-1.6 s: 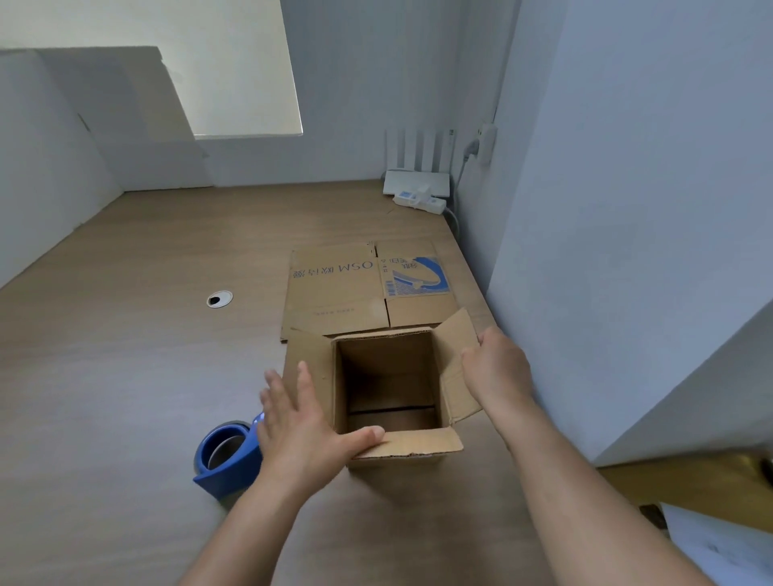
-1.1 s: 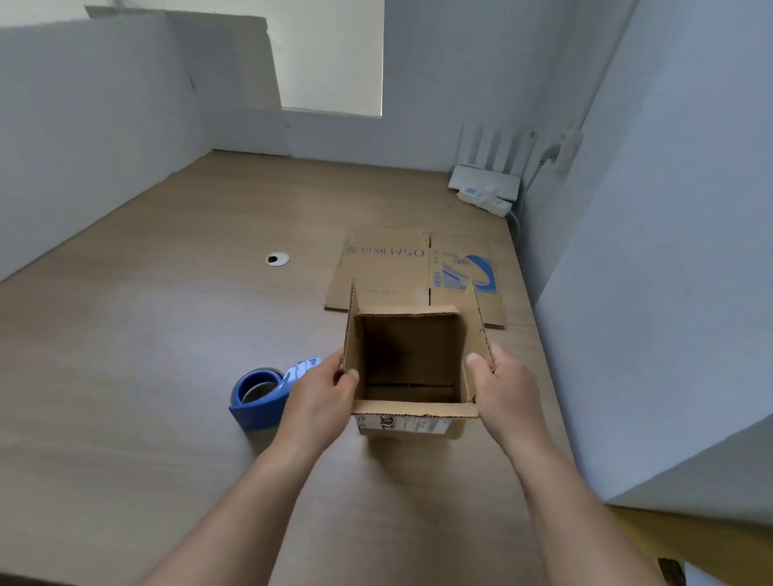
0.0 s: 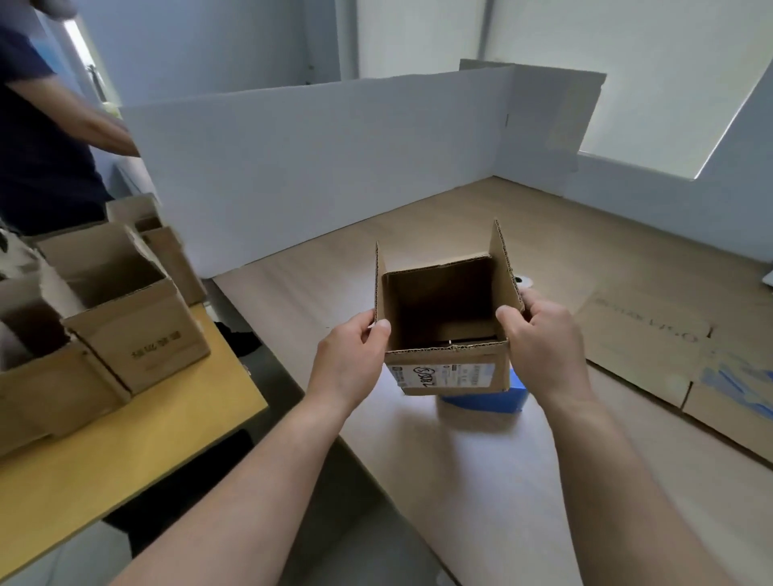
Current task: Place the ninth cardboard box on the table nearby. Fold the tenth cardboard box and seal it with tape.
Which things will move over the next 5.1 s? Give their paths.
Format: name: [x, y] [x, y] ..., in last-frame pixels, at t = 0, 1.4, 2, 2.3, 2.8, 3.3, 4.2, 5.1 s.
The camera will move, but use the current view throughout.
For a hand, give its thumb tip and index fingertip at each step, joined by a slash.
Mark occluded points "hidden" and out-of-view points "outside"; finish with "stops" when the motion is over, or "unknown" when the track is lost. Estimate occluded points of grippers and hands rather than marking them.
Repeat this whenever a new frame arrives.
small open cardboard box with white label: [444, 324] outside outside outside outside outside hidden hidden
left hand: [382, 314]/[395, 329] outside outside outside outside [191, 411]/[193, 397] [607, 365]/[595, 333] [605, 376]/[582, 328]
right hand: [508, 310]/[505, 327] outside outside outside outside [238, 409]/[254, 391] [650, 390]/[646, 378] [704, 421]/outside

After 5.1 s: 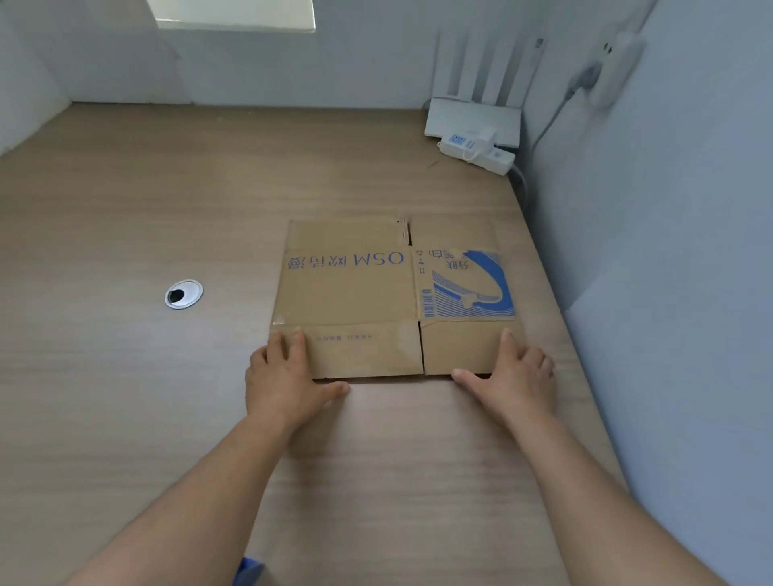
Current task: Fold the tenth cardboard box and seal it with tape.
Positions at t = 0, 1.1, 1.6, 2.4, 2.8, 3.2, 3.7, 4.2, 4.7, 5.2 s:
OSM cardboard box with blue print: [396, 300] [361, 401] [356, 545] outside outside outside [410, 520] [415, 520] [421, 506] outside
left hand: [348, 381]/[294, 327] [119, 421]/[156, 404] [103, 348]/[135, 307] outside outside outside [265, 510]/[191, 400] [286, 480]/[261, 385] [311, 462]/[268, 388] outside/[267, 526]
right hand: [455, 367]/[511, 328] [593, 309]/[628, 361] [681, 446]/[678, 498] outside outside/[752, 451] unknown

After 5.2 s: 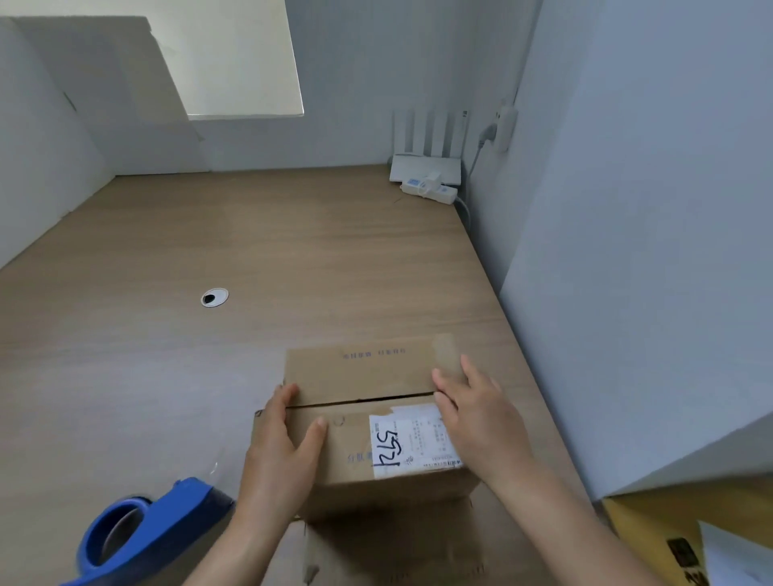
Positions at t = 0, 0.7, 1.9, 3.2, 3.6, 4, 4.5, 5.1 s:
blue tape dispenser: [151, 534] [151, 534] [316, 454] [296, 411] [292, 402] [294, 400] [269, 402] [139, 426]
left hand: [320, 412]/[293, 375] [244, 423]/[210, 383] [331, 454]/[324, 418] [318, 409]/[281, 396] [318, 399]/[285, 391] [324, 396]/[288, 389] [307, 398]/[273, 392] [175, 427]/[160, 428]
right hand: [439, 385]/[431, 358] [382, 409]/[394, 411] [392, 389]/[379, 377] [494, 362]/[482, 377] [469, 364]/[479, 384] [498, 374]/[499, 396] [439, 352]/[461, 374] [439, 352]/[460, 375]

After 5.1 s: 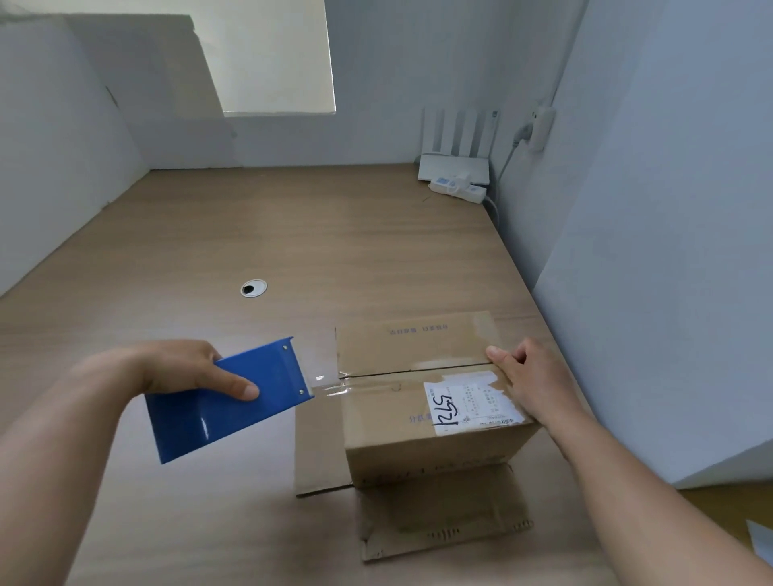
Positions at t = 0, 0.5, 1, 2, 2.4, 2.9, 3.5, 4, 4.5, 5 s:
OSM cardboard box with blue print: [429, 417] [432, 414] [428, 415] [431, 414] [432, 415] [434, 407] [431, 405] [456, 397] [456, 390] [450, 385]
blue tape dispenser: [230, 399] [247, 378] [229, 430] [231, 448] stops
left hand: [259, 402]/[228, 406] [253, 384]/[226, 384] [244, 443]/[222, 430] [409, 361]/[343, 381] [358, 355]/[348, 382] [364, 355]/[354, 378] [367, 382]/[360, 398] [453, 442]/[398, 359] [466, 425]/[420, 352] [458, 415]/[409, 349]
right hand: [489, 343]/[510, 365] [490, 344]/[513, 368] [486, 343]/[511, 369] [433, 352]/[506, 344] [476, 336]/[511, 341] [487, 330]/[499, 346] [493, 323]/[499, 339] [493, 327]/[517, 334] [445, 394]/[517, 332] [473, 420]/[492, 341]

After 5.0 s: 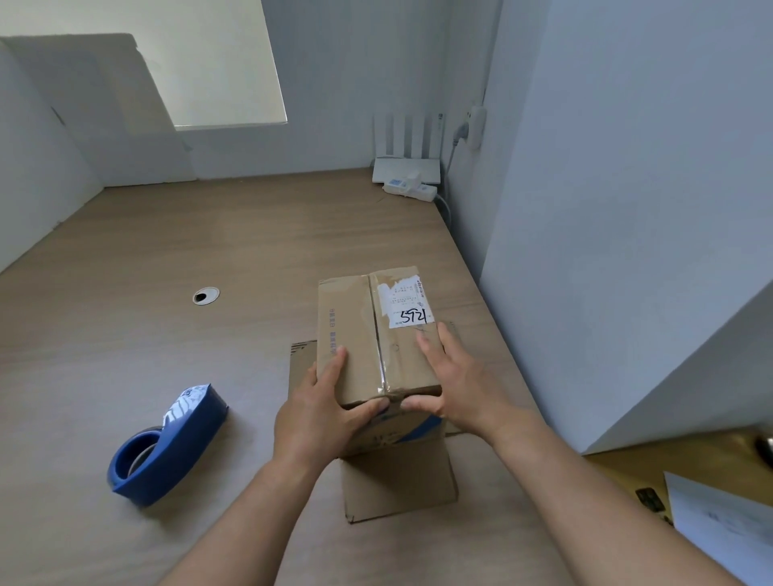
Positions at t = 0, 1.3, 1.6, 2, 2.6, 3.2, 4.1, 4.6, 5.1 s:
blue tape dispenser: [168, 445] [162, 429] [160, 421] [156, 426] [244, 409] [199, 412] [236, 404] [243, 467] [259, 472]
left hand: [382, 394]/[337, 337] [201, 432]/[163, 441] [184, 429]/[162, 443] [167, 470]/[173, 418] [243, 450]/[248, 423] [193, 432]/[210, 417] [217, 430]/[239, 414] [258, 471]/[249, 476] [278, 470]/[265, 472]
right hand: [396, 397]/[416, 323] [214, 411]/[226, 415] [221, 413]/[229, 419] [230, 376]/[232, 336] [309, 358]/[311, 366] [447, 353]/[450, 364] [464, 360]/[463, 366] [452, 365]/[455, 373] [451, 363]/[452, 364]

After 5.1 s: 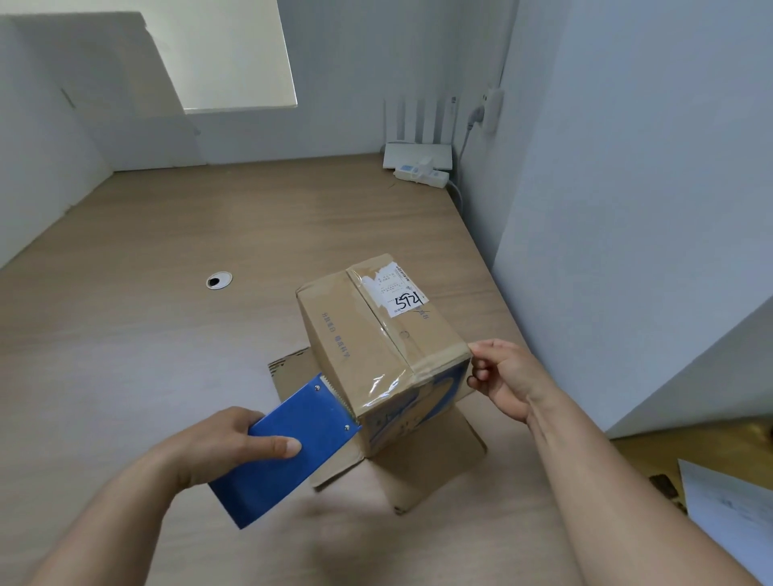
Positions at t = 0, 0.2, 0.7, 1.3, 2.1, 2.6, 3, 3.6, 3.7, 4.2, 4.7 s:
OSM cardboard box with blue print: [384, 356] [384, 356] [376, 353] [372, 349] [368, 347] [367, 346] [361, 349] [363, 351] [363, 349] [363, 340] [365, 336]
blue tape dispenser: [285, 449] [284, 448] [243, 405] [197, 387] [226, 425] [206, 436] [237, 424] [211, 422] [194, 444] stops
left hand: [304, 448]/[287, 450] [307, 449]/[284, 446] [253, 425]/[250, 413] [210, 409]/[214, 398] [257, 415]/[230, 428] [220, 445]/[214, 440] [260, 408]/[229, 415] [221, 432]/[191, 429] [262, 395]/[233, 385] [330, 352]/[293, 337] [348, 365]/[309, 338]
right hand: [469, 348]/[470, 349] [482, 358]/[486, 351] [402, 340]/[432, 305] [418, 321]/[408, 312] [407, 353]/[414, 307] [406, 353]/[413, 308] [401, 355]/[407, 307] [400, 353]/[418, 309] [402, 352]/[414, 326] [396, 335]/[424, 351] [388, 359]/[410, 322]

